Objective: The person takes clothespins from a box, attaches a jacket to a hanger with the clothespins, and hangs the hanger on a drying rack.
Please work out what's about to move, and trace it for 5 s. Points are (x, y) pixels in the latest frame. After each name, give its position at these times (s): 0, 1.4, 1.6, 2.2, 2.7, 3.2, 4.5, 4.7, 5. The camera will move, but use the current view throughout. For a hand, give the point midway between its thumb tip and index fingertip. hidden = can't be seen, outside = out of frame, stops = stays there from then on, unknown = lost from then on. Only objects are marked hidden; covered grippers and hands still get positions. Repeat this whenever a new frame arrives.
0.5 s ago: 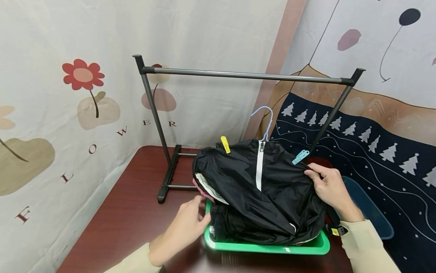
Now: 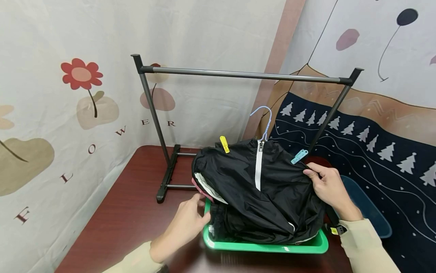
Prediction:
black jacket pinned to a blue hanger: (258, 191) (237, 188) (232, 188) (223, 185) (221, 183) (228, 176) (243, 174) (240, 174) (239, 172)
green plastic basket: (264, 230) (233, 226) (226, 226) (208, 224) (205, 224) (205, 219) stops
pink jacket on a blue hanger: (201, 190) (173, 185) (167, 183) (155, 181) (153, 181) (195, 212) stops
left hand: (201, 205) (172, 203) (166, 203) (149, 201) (143, 199) (156, 188) (211, 208) (207, 205) (204, 194)
right hand: (297, 173) (283, 174) (279, 174) (271, 173) (270, 172) (279, 167) (292, 163) (289, 165) (286, 165)

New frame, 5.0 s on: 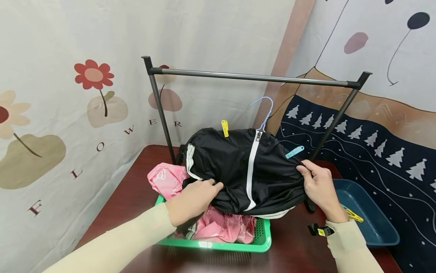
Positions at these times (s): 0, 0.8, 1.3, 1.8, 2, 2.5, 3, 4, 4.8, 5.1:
black jacket pinned to a blue hanger: (244, 173) (256, 161) (266, 161) (274, 158) (278, 157) (285, 155) (292, 152) (287, 156) stops
left hand: (208, 194) (211, 165) (235, 163) (253, 159) (259, 159) (273, 162) (282, 165) (268, 191) (268, 190) (248, 174)
right hand: (291, 168) (300, 165) (310, 165) (316, 163) (318, 161) (323, 160) (327, 159) (326, 161) (330, 163) (329, 163)

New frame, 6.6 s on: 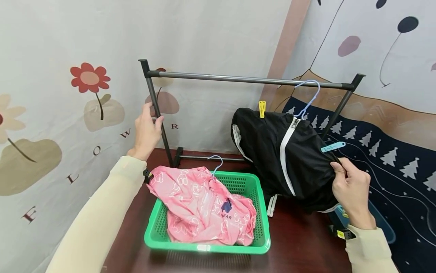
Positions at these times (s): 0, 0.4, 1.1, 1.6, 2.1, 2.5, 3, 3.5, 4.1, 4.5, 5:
left hand: (152, 109) (152, 113) (153, 113) (153, 113) (153, 113) (153, 113) (153, 113) (153, 112) (155, 125) (159, 142) (169, 170)
right hand: (328, 163) (332, 153) (320, 147) (318, 148) (322, 148) (325, 151) (322, 160) (302, 168) (274, 175) (261, 180) (246, 185)

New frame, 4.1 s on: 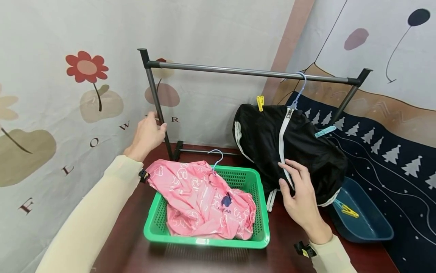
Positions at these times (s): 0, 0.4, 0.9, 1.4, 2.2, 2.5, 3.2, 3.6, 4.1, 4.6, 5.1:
pink jacket on a blue hanger: (203, 199) (203, 199) (203, 199) (204, 199) (204, 197) (205, 196) (206, 188) (206, 184) (208, 180) (211, 176) (211, 178)
left hand: (155, 119) (159, 136) (169, 165) (171, 168) (167, 163) (166, 160) (155, 148) (154, 144) (152, 142) (155, 145) (154, 150)
right hand: (276, 172) (262, 176) (247, 181) (242, 181) (238, 182) (237, 185) (242, 185) (248, 174) (256, 163) (264, 156) (264, 155)

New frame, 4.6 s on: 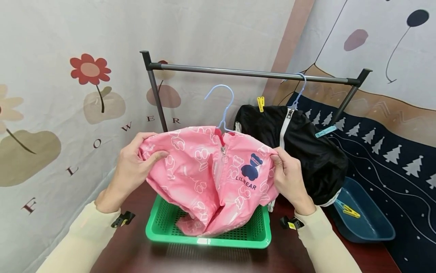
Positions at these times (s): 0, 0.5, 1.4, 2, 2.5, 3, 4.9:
pink jacket on a blue hanger: (212, 176) (213, 178) (211, 183) (208, 184) stops
left hand: (157, 145) (156, 150) (158, 151) (154, 153) (153, 154) (152, 153) (150, 157)
right hand: (264, 156) (264, 155) (262, 162) (286, 168) (334, 171) (362, 174) unknown

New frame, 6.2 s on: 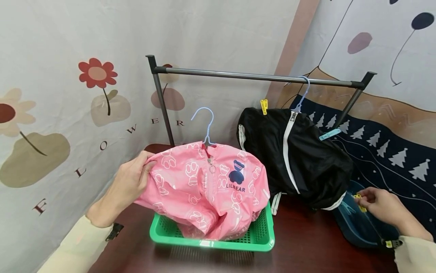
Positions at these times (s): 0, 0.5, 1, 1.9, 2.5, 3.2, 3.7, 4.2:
yellow clothespin: (360, 202) (362, 200) (362, 188) (312, 164) (273, 160) (232, 150) (206, 144) (182, 139)
right hand: (354, 199) (358, 195) (358, 184) (305, 165) (266, 161) (223, 152) (198, 144) (175, 139)

